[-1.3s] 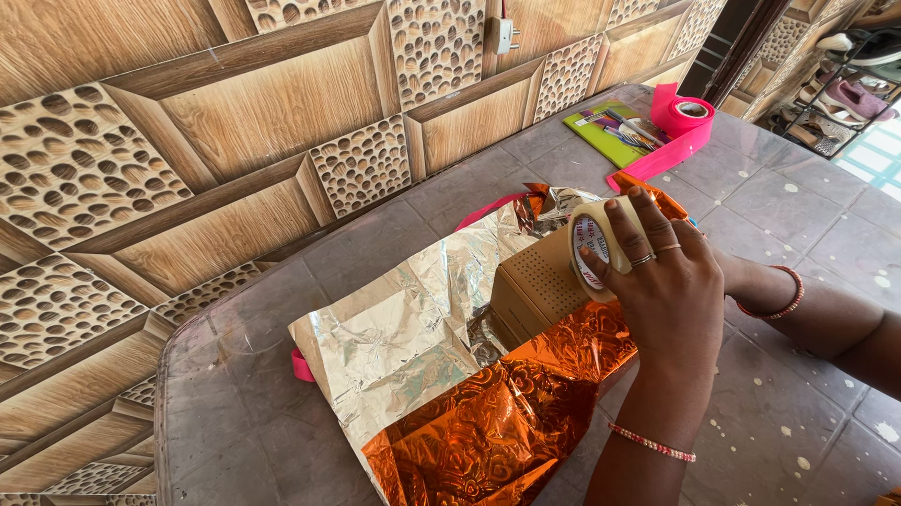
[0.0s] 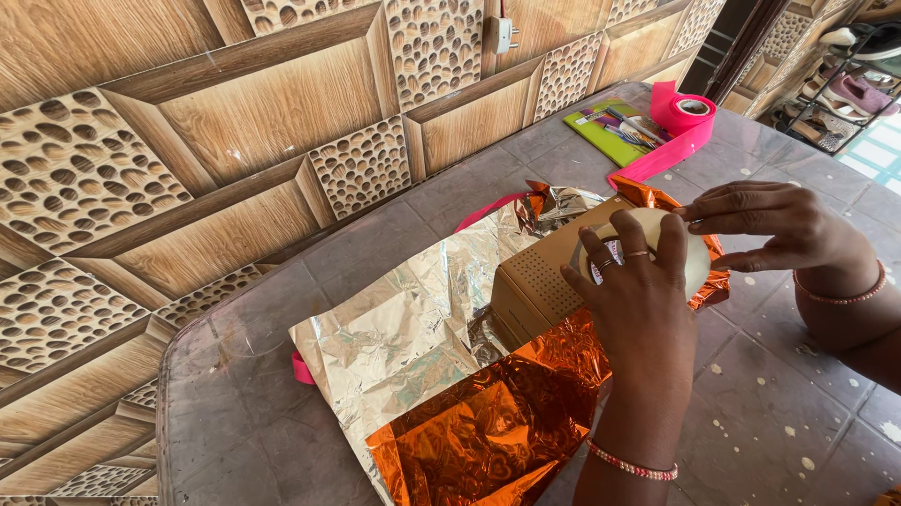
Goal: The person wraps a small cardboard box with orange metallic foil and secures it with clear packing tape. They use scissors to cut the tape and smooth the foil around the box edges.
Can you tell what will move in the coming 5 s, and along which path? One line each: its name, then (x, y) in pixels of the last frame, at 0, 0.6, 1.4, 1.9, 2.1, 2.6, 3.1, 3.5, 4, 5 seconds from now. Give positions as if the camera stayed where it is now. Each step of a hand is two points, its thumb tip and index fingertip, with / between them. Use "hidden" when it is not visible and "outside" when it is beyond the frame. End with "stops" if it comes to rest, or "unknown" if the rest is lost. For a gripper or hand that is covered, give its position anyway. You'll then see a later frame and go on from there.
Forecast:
roll of clear packing tape: (648, 253) (651, 252) (643, 253) (659, 257) (667, 257) (652, 254) (626, 258) (625, 257) (627, 259) (656, 237)
blue-handled scissors: hidden hidden hidden hidden hidden (769, 198) (761, 250) (732, 237) (730, 250) (758, 272)
left hand: (670, 286)/(663, 215) (671, 272)/(671, 209) (700, 294)/(631, 207) (682, 267)/(631, 224) (669, 263)/(642, 216) (640, 244)/(634, 218) (662, 300)/(631, 237) (659, 302)/(632, 241) (661, 306)/(634, 241) (689, 275)/(672, 245)
right hand: (715, 267)/(700, 224) (721, 261)/(707, 223) (684, 170)/(671, 169) (670, 243)/(647, 224) (669, 243)/(645, 219) (753, 169)/(743, 181) (743, 267)/(729, 252) (742, 219)/(729, 226) (742, 219)/(723, 230) (777, 254)/(761, 261)

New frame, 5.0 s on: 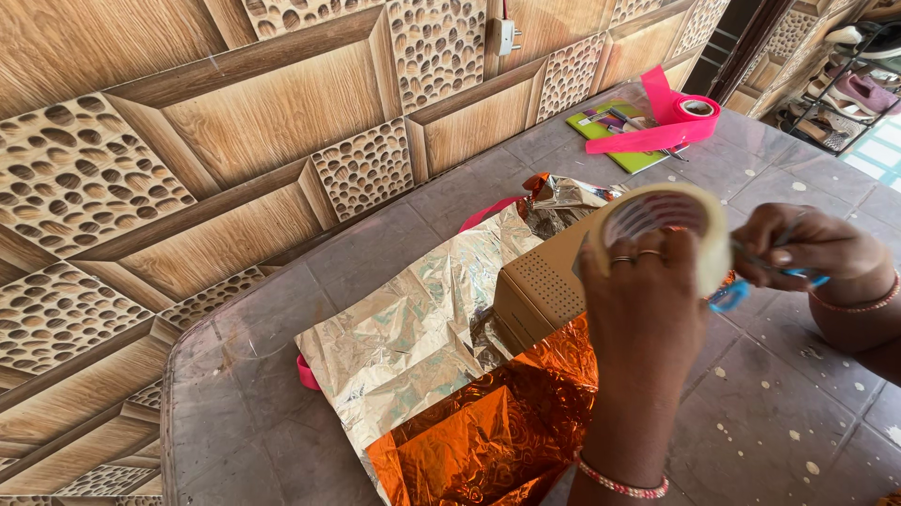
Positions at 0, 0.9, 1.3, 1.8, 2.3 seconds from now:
roll of clear packing tape: (657, 239) (645, 243) (610, 242) stops
blue-handled scissors: (762, 274) (749, 286) (700, 283) stops
left hand: (691, 277)/(674, 248) (704, 286)/(666, 256) (660, 277)/(627, 251) stops
right hand: (780, 255)/(764, 263) (750, 261)/(738, 263) (691, 266)/(690, 266) stops

